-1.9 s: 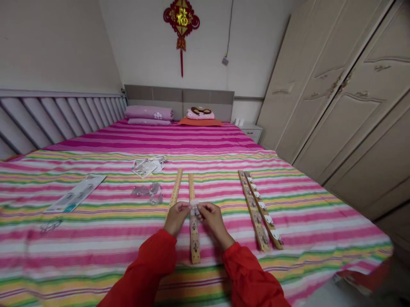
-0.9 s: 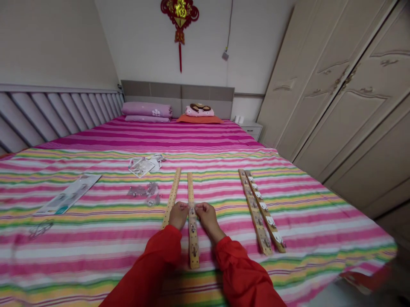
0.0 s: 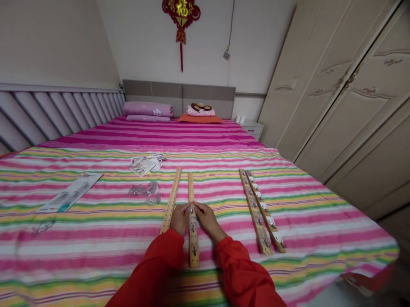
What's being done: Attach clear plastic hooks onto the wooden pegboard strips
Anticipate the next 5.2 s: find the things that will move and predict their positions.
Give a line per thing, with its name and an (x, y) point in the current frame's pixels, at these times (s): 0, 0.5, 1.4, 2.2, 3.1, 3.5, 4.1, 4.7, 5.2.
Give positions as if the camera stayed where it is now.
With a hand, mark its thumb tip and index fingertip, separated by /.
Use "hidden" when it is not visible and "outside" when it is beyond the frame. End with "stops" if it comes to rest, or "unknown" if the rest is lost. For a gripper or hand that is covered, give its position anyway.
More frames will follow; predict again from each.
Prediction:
left hand: (188, 208)/(192, 203) (192, 210)/(194, 204) (194, 218)/(195, 204) (190, 219)/(193, 202) (191, 219)/(194, 203) (190, 219)/(193, 202) (194, 218)/(193, 202) stops
right hand: (195, 208)/(191, 202) (195, 210)/(190, 203) (193, 218)/(193, 200) (193, 228)/(194, 203) (194, 231)/(193, 204) (188, 233)/(191, 205) stops

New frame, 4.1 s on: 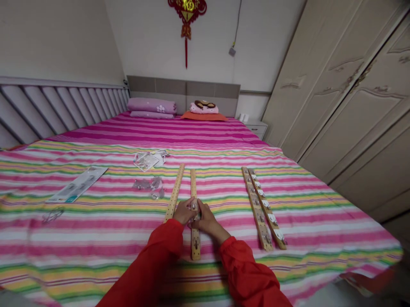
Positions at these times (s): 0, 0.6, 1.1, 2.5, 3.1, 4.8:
left hand: (196, 213)/(195, 197) (199, 212)/(196, 197) (198, 213)/(196, 196) (199, 210)/(197, 197) (192, 205)/(192, 199) (195, 206)/(195, 199)
right hand: (189, 226)/(192, 202) (189, 225)/(192, 201) (192, 226)/(192, 201) (194, 224)/(195, 199) (194, 225)/(194, 199) (197, 208)/(194, 199)

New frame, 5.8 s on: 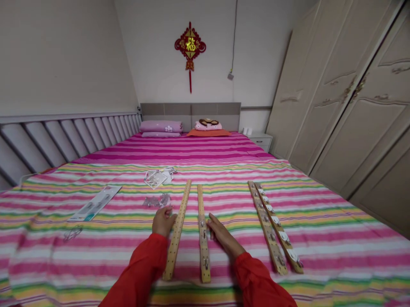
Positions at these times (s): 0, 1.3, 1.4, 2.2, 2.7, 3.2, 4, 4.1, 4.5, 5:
clear plastic hook: hidden hidden hidden hidden hidden hidden hidden hidden (176, 210) (203, 235)
left hand: (177, 213)/(174, 209) (202, 239)/(202, 236) (202, 240)/(203, 234) (202, 240)/(204, 233) (202, 242)/(205, 235) (200, 240)/(201, 231) unknown
right hand: (207, 219)/(207, 212) (207, 230)/(209, 229) (207, 231)/(209, 230) (206, 232)/(208, 229) (205, 230)/(208, 229) (206, 223)/(210, 228) (210, 221)/(210, 227) (210, 221)/(210, 226) (212, 217)/(212, 222) (207, 218)/(202, 223)

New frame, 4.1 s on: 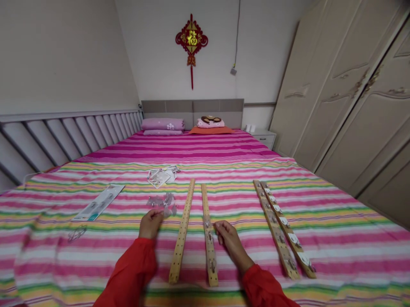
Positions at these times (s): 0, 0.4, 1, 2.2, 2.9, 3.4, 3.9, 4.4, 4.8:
clear plastic hook: hidden (183, 211) (212, 238) (206, 210) stops
right hand: (216, 222)/(216, 227) (219, 218)/(218, 222) (215, 220)/(209, 225) (209, 207)/(211, 208) (208, 207)/(209, 206) (208, 207)/(202, 203) (212, 209)/(211, 199) (214, 207)/(212, 201) (213, 206)/(211, 204)

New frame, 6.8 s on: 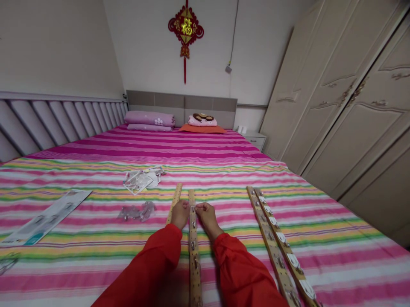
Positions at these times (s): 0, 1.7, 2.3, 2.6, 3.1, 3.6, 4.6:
wooden pegboard strip: (194, 248) (193, 249) (195, 269) stops
clear plastic hook: (193, 209) (196, 232) stops
clear plastic hook: hidden hidden hidden hidden (140, 211) (159, 221) (195, 248)
left hand: (188, 206)/(190, 205) (190, 211)/(182, 205) (195, 241)/(188, 226) (172, 230)/(172, 223) (145, 213)/(144, 217) (159, 226)/(159, 227) (192, 241)/(195, 241)
right hand: (195, 208)/(197, 207) (200, 206)/(199, 212) (203, 237)/(202, 231) (206, 241)/(205, 232) (209, 242)/(208, 234) (212, 240)/(211, 237) (198, 248)/(199, 247)

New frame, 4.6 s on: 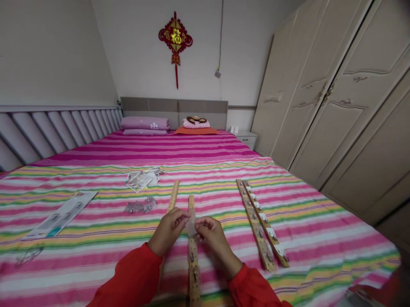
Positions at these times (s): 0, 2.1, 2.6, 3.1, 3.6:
clear plastic hook: (191, 224) (191, 204) stops
left hand: (189, 219)/(191, 220) (191, 203)/(189, 204) (191, 204)/(191, 200) (193, 206)/(195, 201) (194, 206)/(192, 203)

